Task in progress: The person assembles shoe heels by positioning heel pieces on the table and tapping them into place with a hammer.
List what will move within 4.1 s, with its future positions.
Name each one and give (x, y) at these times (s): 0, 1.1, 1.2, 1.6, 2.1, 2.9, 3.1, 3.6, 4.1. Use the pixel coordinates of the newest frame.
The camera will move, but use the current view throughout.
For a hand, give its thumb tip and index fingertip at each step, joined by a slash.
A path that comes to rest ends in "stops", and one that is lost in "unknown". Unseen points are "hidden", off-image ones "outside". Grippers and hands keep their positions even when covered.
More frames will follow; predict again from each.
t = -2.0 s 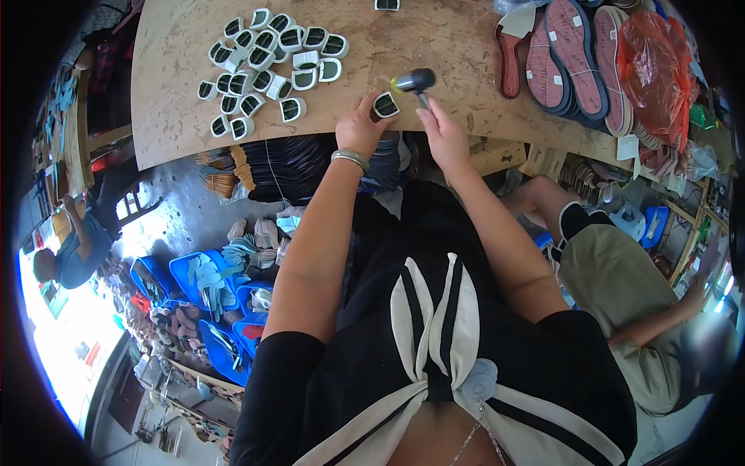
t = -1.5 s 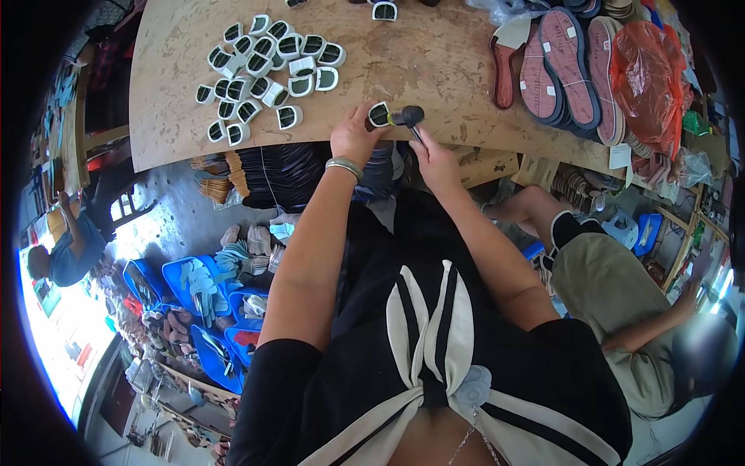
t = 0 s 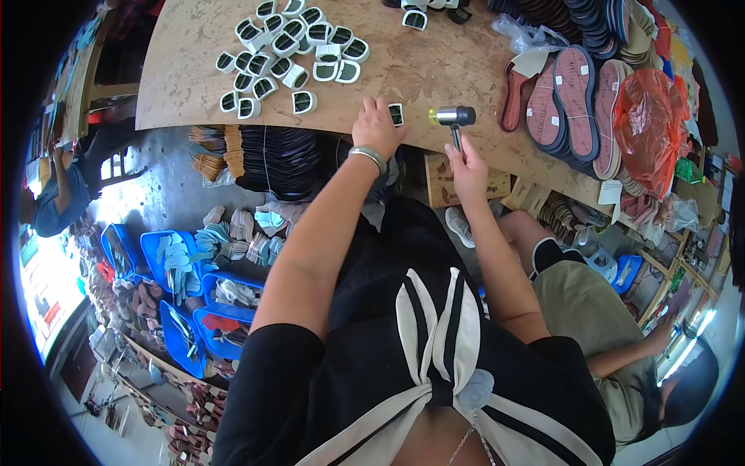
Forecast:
black and yellow mallet: (454, 119) (395, 110) (393, 112) (427, 91) (453, 93) (471, 110) (463, 107) (457, 101) (457, 97)
white shoe heel piece: (395, 114) (383, 116) (383, 116) (376, 108) hidden hidden hidden hidden hidden
left hand: (403, 129)/(388, 100) (392, 127)/(371, 115) (391, 126)/(370, 114) (383, 118)/(362, 112) (282, 27)/(266, 7) (397, 26)/outside (426, 49)/(422, 21) (401, 38)/(400, 31) (424, 6)/outside
right hand: (448, 145)/(455, 130) (409, 130)/(410, 114) (408, 131)/(409, 117) (429, 115)/(433, 106) (459, 110)/(461, 108) (450, 113)/(447, 106) (448, 116)/(446, 111) (458, 113)/(460, 108) (467, 113)/(466, 113)

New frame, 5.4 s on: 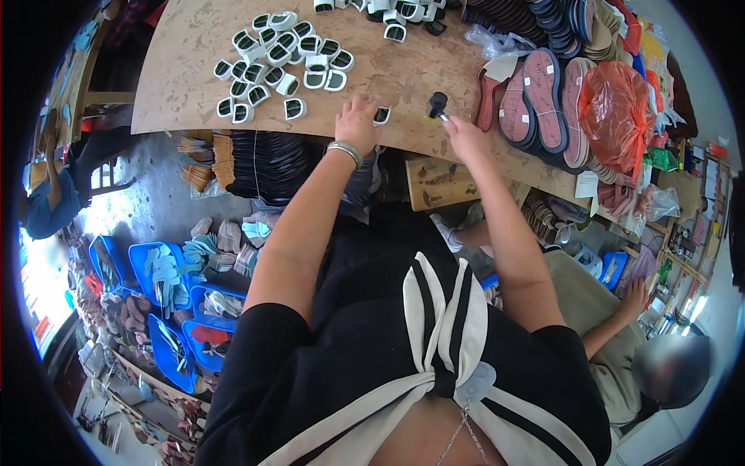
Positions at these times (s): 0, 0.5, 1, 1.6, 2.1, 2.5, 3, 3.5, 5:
black and yellow mallet: (438, 106) (417, 89) (387, 100) (384, 100) (432, 92) (440, 100) (432, 101) (440, 102) (407, 111)
white shoe heel piece: (381, 115) (379, 114) (378, 115) (378, 115) (317, 79) hidden hidden hidden hidden
white shoe heel piece: (395, 33) (395, 33) (395, 33) (395, 33) (395, 33) (395, 33) (397, 40) (369, 122) (372, 124)
left hand: (380, 129)/(378, 102) (384, 126)/(368, 108) (383, 126)/(366, 108) (383, 124)/(364, 110) (344, 97)/(322, 79) (379, 47)/(382, 26) (399, 48)/(404, 28) (378, 137)/(366, 109) (377, 136)/(368, 115)
right hand: (446, 122)/(449, 125) (413, 112)/(417, 105) (398, 121)/(400, 106) (395, 119)/(397, 105) (431, 109)/(432, 105) (455, 113)/(455, 114) (442, 113)/(440, 118) (454, 117)/(453, 124) (403, 133)/(407, 122)

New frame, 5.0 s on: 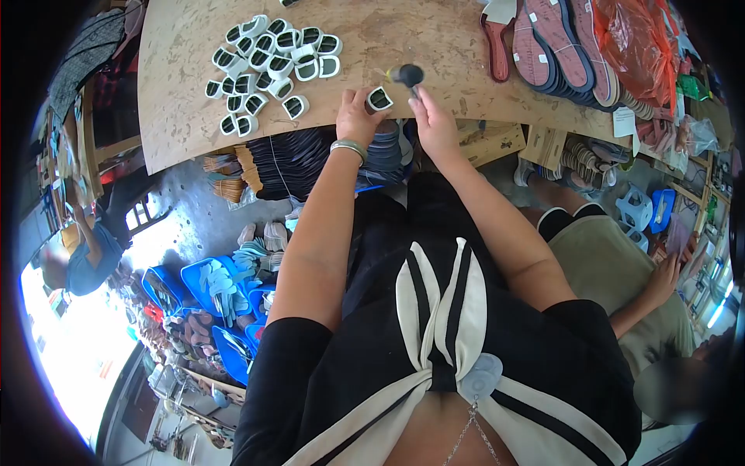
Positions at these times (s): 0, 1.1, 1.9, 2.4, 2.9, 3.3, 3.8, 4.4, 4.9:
black and yellow mallet: (409, 78) (386, 92) (453, 51) (443, 52) (443, 53) (444, 52) (444, 52) (442, 57) (407, 98)
white shoe heel piece: (378, 100) (376, 101) (311, 91) (309, 55) (264, 52) hidden hidden hidden hidden
white shoe heel piece: hidden hidden hidden hidden hidden hidden outside (363, 99) (359, 94)
left hand: (387, 111)/(372, 92) (384, 113)/(371, 91) (312, 86)/(309, 81) (286, 48)/(315, 37) (277, 58)/(265, 40) (288, 13)/(268, 1) outside (377, 111)/(354, 80) (372, 102)/(346, 87)
right hand: (411, 102)/(413, 90) (399, 110)/(405, 98) (470, 63)/(471, 65) (468, 58)/(470, 63) (467, 59)/(468, 65) (464, 62)/(466, 69) (464, 63)/(463, 69) (465, 67)/(466, 71) (417, 118)/(419, 108)

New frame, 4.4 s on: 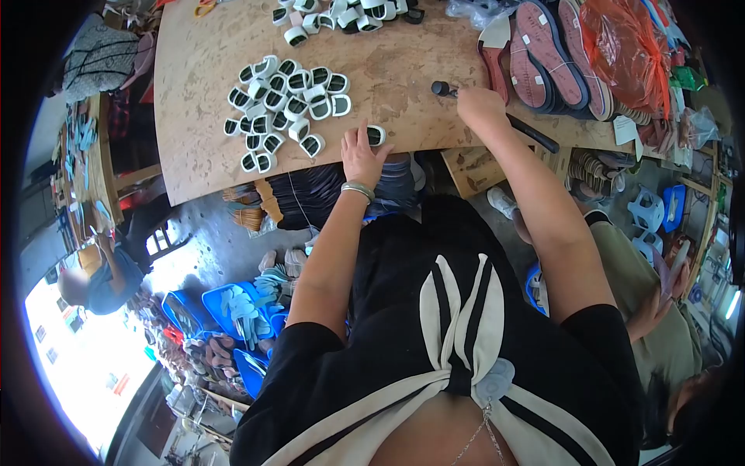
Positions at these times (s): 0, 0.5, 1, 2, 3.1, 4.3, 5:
black and yellow mallet: (443, 90) (414, 133) (382, 116) (417, 125) (394, 101) (405, 104) (397, 122)
right hand: (465, 98)/(467, 102) (424, 152)/(426, 142) (392, 136)/(392, 125) (424, 145)/(424, 137) (398, 124)/(401, 114) (407, 128)/(407, 122) (403, 139)/(408, 134)

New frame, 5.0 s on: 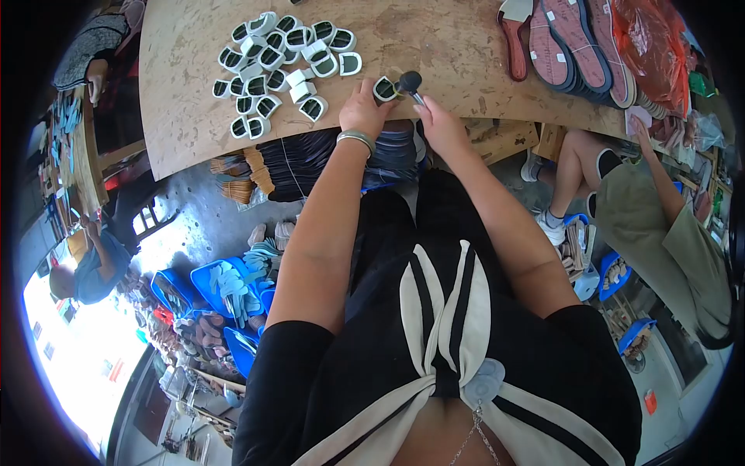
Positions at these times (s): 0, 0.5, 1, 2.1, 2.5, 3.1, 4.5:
black and yellow mallet: (410, 85) (407, 57) (403, 72) (477, 41) (475, 41) (472, 52) (405, 76)
white shoe heel piece: hidden hidden hidden hidden outside (404, 87) (402, 91)
left hand: (396, 99)/(375, 83) (398, 101)/(374, 85) (397, 101)/(375, 86) outside outside (414, 101)/(395, 73) (407, 102)/(392, 84)
right hand: (416, 104)/(420, 99) (408, 86)/(410, 79) (417, 95)/(420, 85) (480, 56)/(469, 53) (480, 57)/(470, 54) (475, 74)/(466, 68) (419, 97)/(420, 85)

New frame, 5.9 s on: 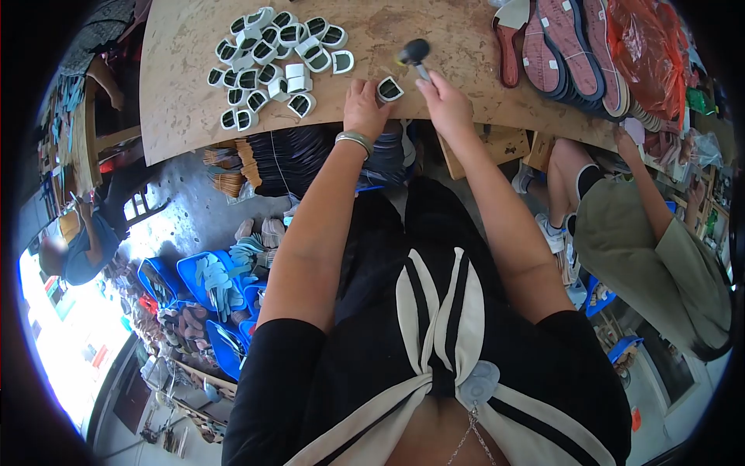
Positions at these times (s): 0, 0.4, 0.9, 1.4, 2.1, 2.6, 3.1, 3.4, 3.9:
black and yellow mallet: (414, 54) (396, 84) (417, 71) (417, 80) (390, 77) (395, 89) (462, 52) (469, 51) (469, 51)
white shoe heel piece: (390, 90) (387, 92) (389, 90) (390, 97) (388, 97) (386, 98) (271, 69) hidden hidden
left hand: (395, 102)/(378, 82) (394, 102)/(379, 83) (391, 102)/(381, 79) (393, 112)/(375, 85) (387, 111)/(375, 93) (387, 110)/(374, 91) (261, 65)/(288, 78) (251, 66)/(255, 83) outside
right hand: (419, 82)/(423, 77) (408, 104)/(414, 94) (421, 96)/(424, 93) (426, 104)/(428, 99) (400, 103)/(403, 90) (411, 108)/(416, 100) (464, 68)/(456, 68) (473, 68)/(460, 66) (472, 68)/(459, 67)

